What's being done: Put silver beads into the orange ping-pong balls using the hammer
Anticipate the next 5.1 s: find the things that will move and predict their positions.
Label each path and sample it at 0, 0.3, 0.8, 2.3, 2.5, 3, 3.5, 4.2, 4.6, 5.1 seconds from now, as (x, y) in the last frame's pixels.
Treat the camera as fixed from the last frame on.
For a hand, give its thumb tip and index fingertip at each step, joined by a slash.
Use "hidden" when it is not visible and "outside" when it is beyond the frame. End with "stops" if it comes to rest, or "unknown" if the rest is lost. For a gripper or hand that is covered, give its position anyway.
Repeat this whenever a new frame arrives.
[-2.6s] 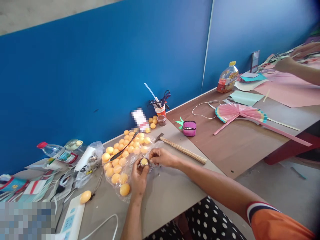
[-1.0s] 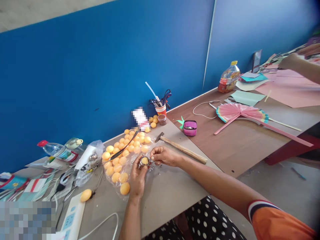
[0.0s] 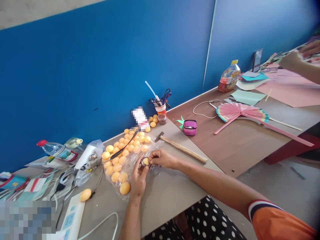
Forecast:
right hand: (150, 164)/(150, 163) (150, 163)/(150, 162) (154, 162)/(154, 161) (150, 155)/(153, 157) (150, 159)/(151, 158) (149, 162)/(150, 162) (148, 163)/(150, 162) (148, 163)/(151, 159) (159, 159)/(158, 160) (161, 159)/(160, 161)

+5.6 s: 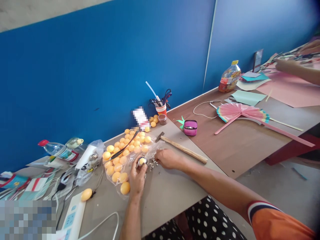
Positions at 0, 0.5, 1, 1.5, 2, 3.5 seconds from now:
right hand: (160, 161)/(159, 162) (157, 158)/(154, 160) (150, 162)/(150, 160) (149, 163)/(149, 162) (150, 163)/(150, 163) (157, 170)/(155, 170)

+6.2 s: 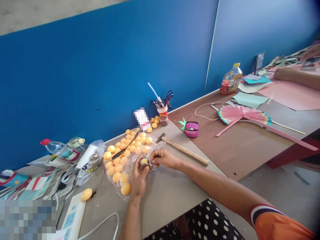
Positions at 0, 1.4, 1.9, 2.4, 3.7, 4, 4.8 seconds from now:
right hand: (151, 163)/(151, 162) (152, 164)/(151, 165) (152, 162)/(153, 162) (161, 166)/(159, 170) (152, 163)/(151, 162) stops

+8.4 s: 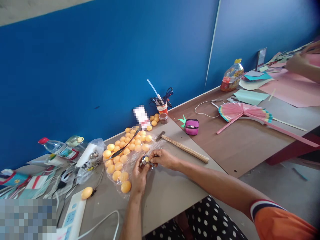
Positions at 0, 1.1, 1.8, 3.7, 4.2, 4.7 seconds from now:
right hand: (149, 162)/(151, 162) (153, 159)/(153, 158) (157, 162)/(157, 165) (149, 163)/(150, 162) (149, 163)/(150, 162) (152, 163)/(153, 161)

